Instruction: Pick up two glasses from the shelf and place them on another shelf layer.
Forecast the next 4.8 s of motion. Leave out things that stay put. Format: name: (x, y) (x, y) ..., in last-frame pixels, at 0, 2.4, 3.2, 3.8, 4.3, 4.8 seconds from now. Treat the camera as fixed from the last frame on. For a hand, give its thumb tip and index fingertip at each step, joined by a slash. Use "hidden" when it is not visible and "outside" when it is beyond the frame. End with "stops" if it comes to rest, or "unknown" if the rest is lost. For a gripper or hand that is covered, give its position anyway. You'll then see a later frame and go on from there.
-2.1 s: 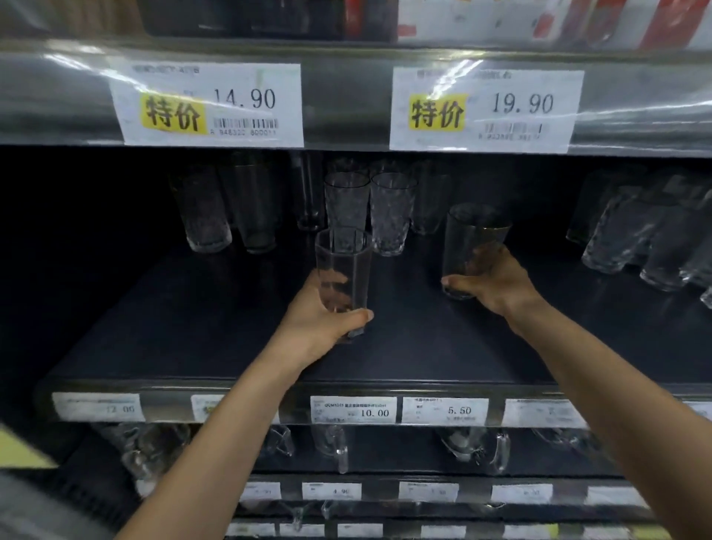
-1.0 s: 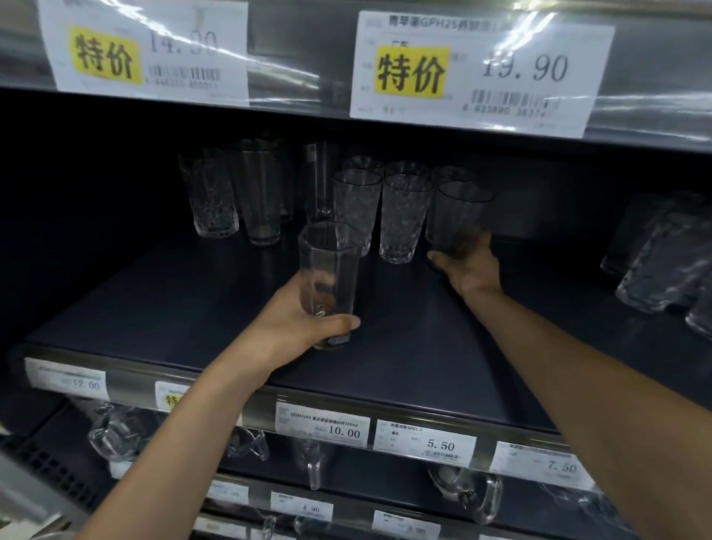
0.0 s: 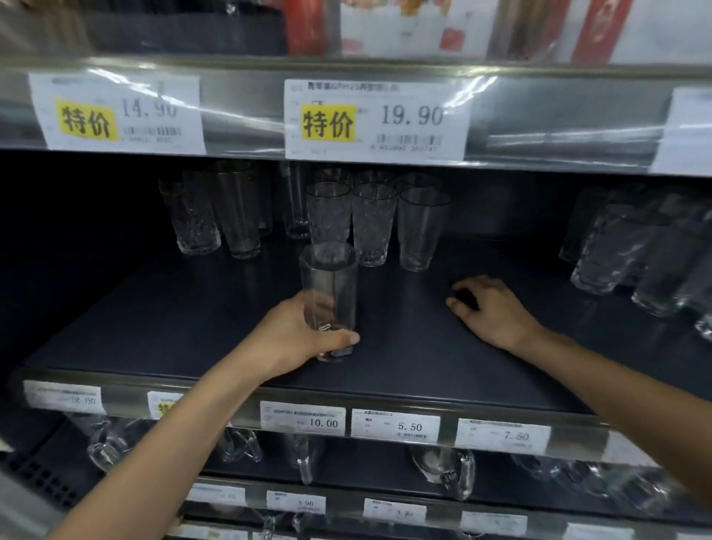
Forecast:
tall faceted clear glass: (329, 302) (458, 207) (487, 213) (487, 213) hidden hidden
left hand: (357, 337)/(339, 307) (463, 225)/(444, 243) (477, 308)/(485, 304) (664, 428)/(687, 430) outside outside
right hand: (448, 301)/(452, 287) (524, 315)/(523, 293) (540, 315)/(539, 312) outside outside outside

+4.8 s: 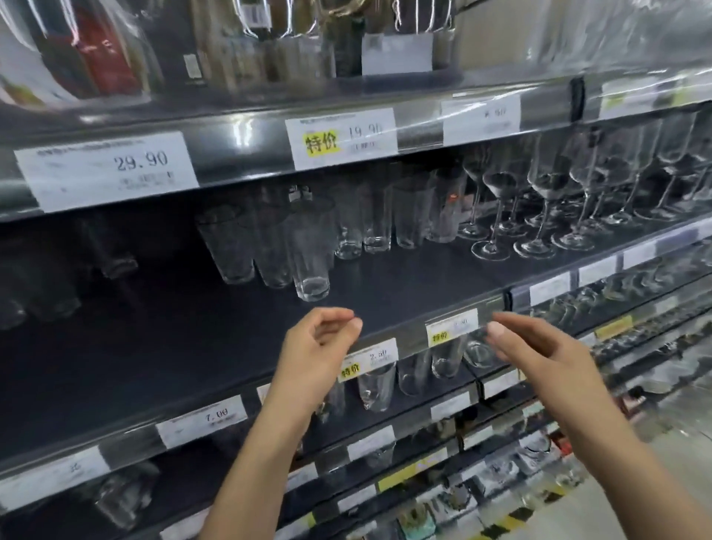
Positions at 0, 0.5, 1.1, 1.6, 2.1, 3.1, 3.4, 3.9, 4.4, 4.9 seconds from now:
tall faceted clear glass: (309, 252) (307, 256) (297, 261) (313, 265) (335, 274) outside outside hidden outside outside
pebbled gold-rimmed tumbler: (411, 214) (411, 214) (416, 212) (420, 222) (427, 245) (354, 411) outside outside outside outside
left hand: (357, 321)/(357, 315) (336, 271)/(300, 264) (326, 272)/(297, 264) (339, 276)/(303, 264) (362, 267)/(337, 262) outside outside unknown
right hand: (489, 330)/(486, 317) (413, 248)/(422, 241) (401, 232)/(415, 228) (405, 248)/(425, 228) (412, 266)/(412, 247) (373, 403)/(267, 458) outside unknown

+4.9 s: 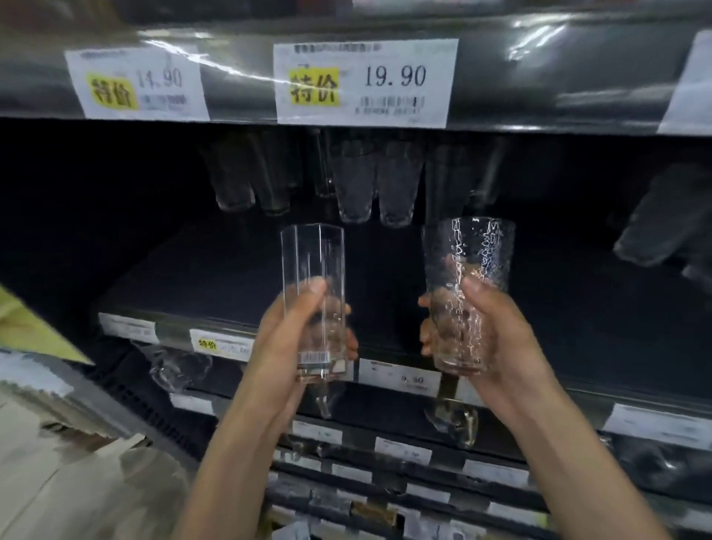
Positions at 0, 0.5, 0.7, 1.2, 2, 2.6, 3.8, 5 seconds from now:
tall faceted clear glass: (315, 302) (364, 274) (353, 272) (324, 268) (346, 267) (379, 272) (382, 276) (391, 274)
pebbled gold-rimmed tumbler: (467, 295) (487, 305) (473, 300) (431, 283) (484, 260) (474, 235) (452, 217) (454, 213)
left hand: (327, 282)/(338, 284) (374, 257)/(387, 266) (368, 263)/(379, 258) (333, 258)/(347, 254) (357, 256)/(366, 251) (398, 262)/(388, 252) (400, 268)/(390, 257) (411, 271)/(395, 254)
right hand: (464, 284)/(432, 280) (476, 290)/(469, 285) (466, 292)/(462, 274) (403, 281)/(448, 251) (448, 280)/(494, 241) (442, 261)/(478, 228) (424, 241)/(463, 212) (473, 186)/(490, 180)

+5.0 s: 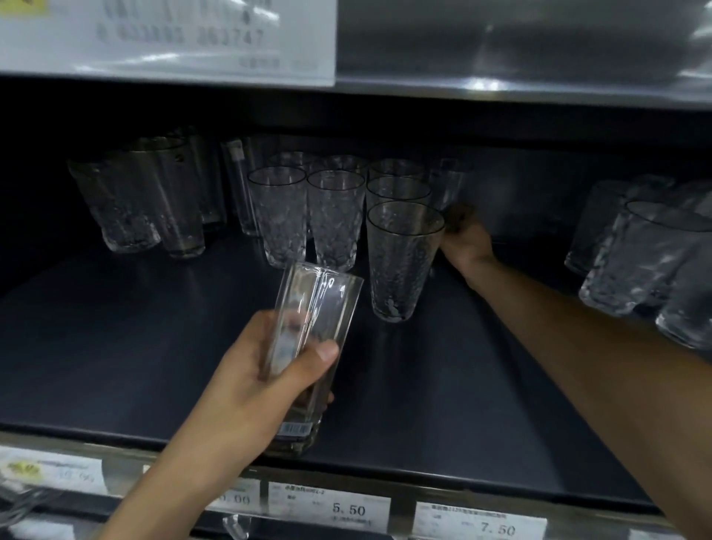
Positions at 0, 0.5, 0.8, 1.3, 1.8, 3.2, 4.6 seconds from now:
tall faceted clear glass: (445, 196) (534, 240) (567, 260) (617, 294) (619, 293) (625, 291) (513, 229)
tall faceted clear glass: (308, 356) (426, 380) (497, 341) (506, 281) (495, 224) (499, 205) (531, 216)
left hand: (335, 357)/(320, 320) (442, 399)/(399, 341) (523, 332)/(480, 312) (537, 301)/(487, 262) (524, 236)/(480, 218) (500, 232)/(476, 231) (485, 385)/(484, 335)
right hand: (425, 224)/(443, 218) (504, 261)/(535, 242) (535, 291)/(557, 268) (575, 328)/(587, 295) (574, 327)/(587, 294) (579, 329)/(602, 289) (497, 258)/(520, 237)

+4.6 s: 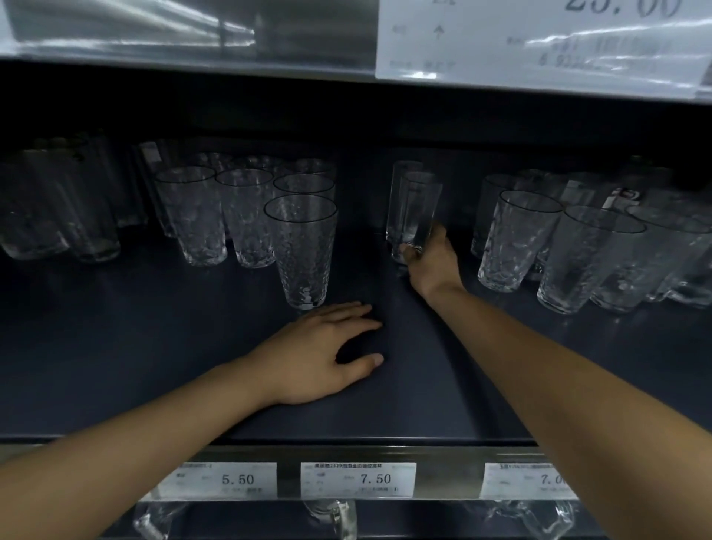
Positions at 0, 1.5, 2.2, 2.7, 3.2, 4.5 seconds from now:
diamond-patterned tumbler: (517, 241) (517, 241) (517, 241) (516, 240) (521, 265) hidden
pebbled gold-rimmed tumbler: (586, 258) (586, 258) (586, 258) (588, 255) (594, 279) hidden
left hand: (380, 356)/(385, 314) (443, 349)/(449, 354) (536, 266)/(479, 240) (536, 254)/(482, 219) (554, 282)/(513, 259) unknown
right hand: (406, 246)/(427, 227) (541, 370)/(553, 359) (609, 305)/(610, 296) (555, 285)/(574, 265) (554, 306)/(573, 287) unknown

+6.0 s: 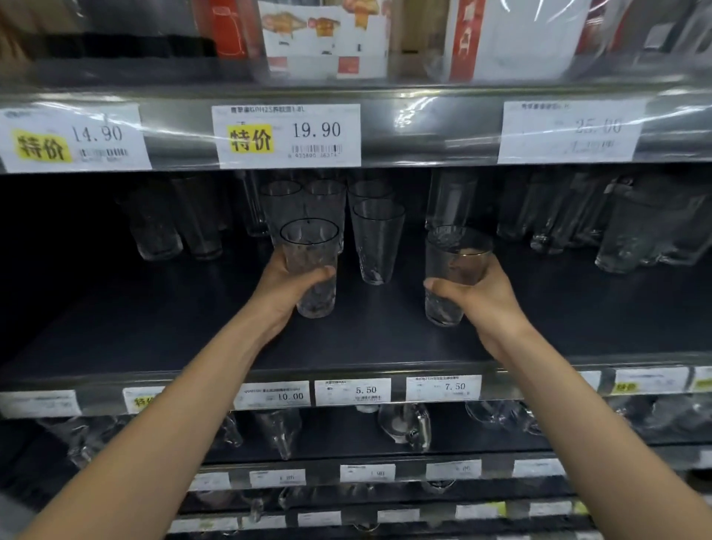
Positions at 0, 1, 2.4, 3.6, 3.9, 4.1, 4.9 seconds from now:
diamond-patterned tumbler: (311, 267) (326, 237) (328, 236) (326, 238) (321, 238) (320, 238) hidden
pebbled gold-rimmed tumbler: (454, 276) (420, 223) (409, 194) (406, 192) hidden hidden hidden
left hand: (333, 275)/(317, 250) (336, 253)/(313, 244) (333, 252)/(319, 242) (333, 251)/(319, 243) (333, 264)/(326, 247) (327, 292)/(329, 279) outside
right hand: (425, 285)/(448, 263) (403, 254)/(420, 239) (406, 220)/(420, 220) (412, 260)/(410, 253) (421, 293)/(419, 289) (442, 304)/(448, 305) outside

